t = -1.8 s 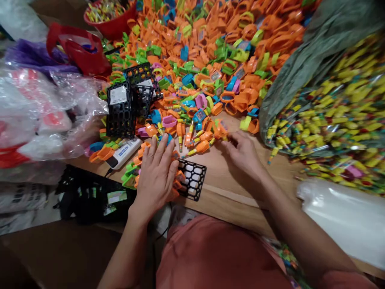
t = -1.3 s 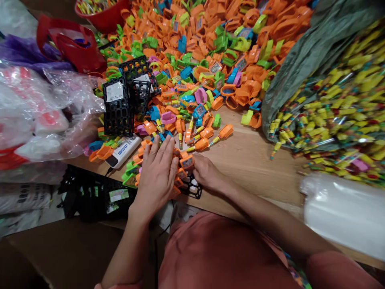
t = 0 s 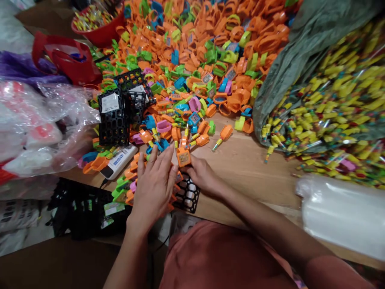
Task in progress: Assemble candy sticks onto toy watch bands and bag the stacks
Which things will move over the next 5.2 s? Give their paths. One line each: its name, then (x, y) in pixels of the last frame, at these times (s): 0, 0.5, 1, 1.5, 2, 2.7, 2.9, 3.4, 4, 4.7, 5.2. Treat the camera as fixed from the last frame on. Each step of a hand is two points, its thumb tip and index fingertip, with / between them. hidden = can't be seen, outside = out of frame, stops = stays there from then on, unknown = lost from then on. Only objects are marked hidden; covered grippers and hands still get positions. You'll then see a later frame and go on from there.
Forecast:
orange toy watch with candy stick: hidden (143, 136) (162, 141) (186, 156) (182, 164) stops
blue toy watch with candy stick: hidden (152, 149) (167, 154) (200, 163) (195, 176) (188, 176) (182, 173) (170, 196) (169, 196) hidden hidden
blue toy watch with candy stick: hidden hidden hidden hidden hidden hidden (212, 164) (212, 164) (212, 164) (212, 164) (213, 172)
left hand: (178, 167)/(175, 146) (174, 178)/(180, 164) (164, 177)/(172, 162) (164, 161)/(167, 148) (167, 170)/(165, 151) (166, 168)/(166, 150) (165, 167)/(166, 150) (173, 172)/(170, 152) (166, 170)/(165, 148) (174, 171)/(169, 150) (169, 172)/(168, 152)
right hand: (187, 169)/(178, 164) (172, 157)/(164, 160) (174, 152)/(164, 148) (205, 155)/(197, 155) (205, 174)/(195, 167) (199, 169)/(195, 171) (185, 184)/(181, 184) (176, 196)/(167, 198) (202, 156)/(199, 156) (181, 186)/(173, 192) (210, 158)/(210, 163)

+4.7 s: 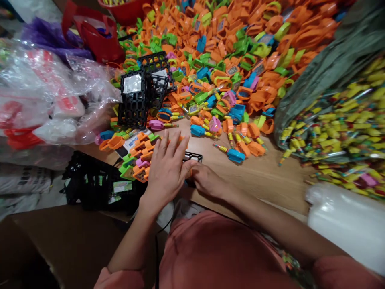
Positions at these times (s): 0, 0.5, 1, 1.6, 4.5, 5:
blue toy watch with candy stick: (236, 157) (227, 166) (191, 160) hidden (182, 166) (182, 166)
left hand: (191, 158)/(188, 137) (185, 158)/(186, 139) (179, 159)/(185, 137) (189, 154)/(190, 138) unknown
right hand: (191, 175)/(184, 180) (224, 152)/(223, 157) (196, 168)/(188, 170) (217, 151)/(213, 150) (199, 167)/(190, 164) (223, 164)/(215, 161)

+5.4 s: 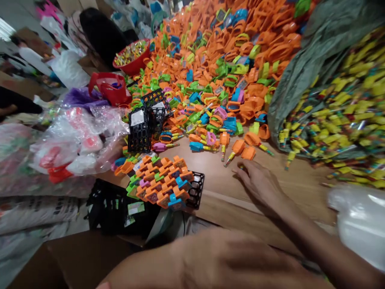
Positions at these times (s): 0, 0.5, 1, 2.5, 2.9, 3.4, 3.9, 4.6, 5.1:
orange toy watch with candy stick: (248, 153) (206, 162) (192, 169) hidden hidden hidden hidden hidden hidden
orange toy watch with candy stick: (238, 148) (238, 148) (238, 148) (193, 203) stops
orange toy watch with candy stick: (224, 139) (224, 139) (224, 139) (224, 139) (222, 144) (205, 175) hidden hidden hidden
orange toy watch with candy stick: (252, 140) (252, 140) (252, 140) (252, 140) (252, 140) (252, 140) (252, 140) (229, 153) (200, 179)
right hand: (237, 169)/(238, 167) (203, 173)/(201, 174) (198, 177)/(191, 180) (204, 195)/(197, 197) (225, 160)/(226, 154) (204, 186)/(202, 189) (201, 191)/(193, 193) (231, 166)/(226, 165) (206, 186)/(198, 189)

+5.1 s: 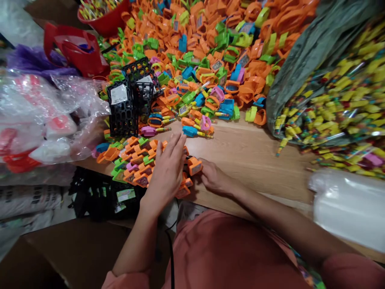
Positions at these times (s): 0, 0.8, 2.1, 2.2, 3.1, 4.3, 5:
clear plastic bag: hidden hidden hidden hidden hidden outside (369, 111)
blue toy watch with candy stick: (189, 132) (195, 136) hidden hidden (252, 186) stops
green toy watch with candy stick: hidden hidden hidden hidden (194, 152) (262, 181) (262, 181)
left hand: (184, 155)/(188, 136) (190, 158)/(188, 136) (194, 152)/(194, 136) (193, 152)/(192, 134) (193, 150)/(195, 130) (269, 190)/(270, 175) outside/(321, 124)
right hand: (199, 173)/(192, 176) (203, 147)/(201, 148) (195, 95)/(190, 102) (198, 98)/(192, 104) (202, 163)/(194, 163) outside outside

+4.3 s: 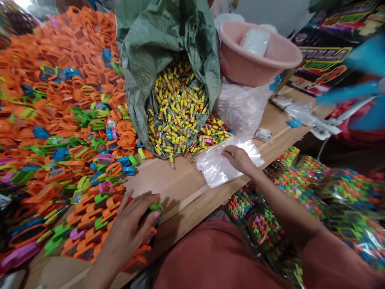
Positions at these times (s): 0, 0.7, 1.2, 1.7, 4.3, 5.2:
clear plastic bag: (229, 161) (159, 142) (111, 152) (92, 169) (52, 175) outside
left hand: (159, 211)/(161, 196) (159, 169)/(151, 155) (121, 182)/(132, 177) (106, 176)/(109, 177) unknown
right hand: (223, 152)/(224, 157) (145, 91)/(151, 104) (108, 97)/(122, 112) (102, 117)/(113, 127) (19, 136)/(59, 143) outside

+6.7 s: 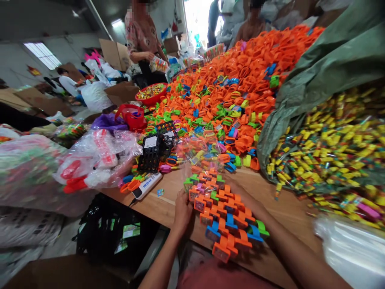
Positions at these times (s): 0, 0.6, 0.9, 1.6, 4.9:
black perforated tray with stacked toy watches: (224, 215) (237, 242) (241, 246) (244, 251) hidden
clear plastic bag: (202, 165) (225, 172) (232, 179) (237, 196) hidden
blue toy watch with candy stick: (213, 232) hidden hidden (224, 261) hidden
blue toy watch with candy stick: (232, 222) hidden hidden (248, 271) hidden
blue toy watch with candy stick: (254, 234) hidden hidden outside hidden
green toy watch with candy stick: (262, 229) hidden hidden outside hidden
left hand: (193, 199)/(197, 198) (201, 199)/(205, 199) (214, 221)/(214, 221) (205, 224)/(207, 222) (228, 170)/(232, 160)
right hand: (219, 194)/(214, 185) (240, 190)/(240, 192) (247, 223)/(245, 220) (269, 233)/(264, 230) (321, 238)/(305, 230)

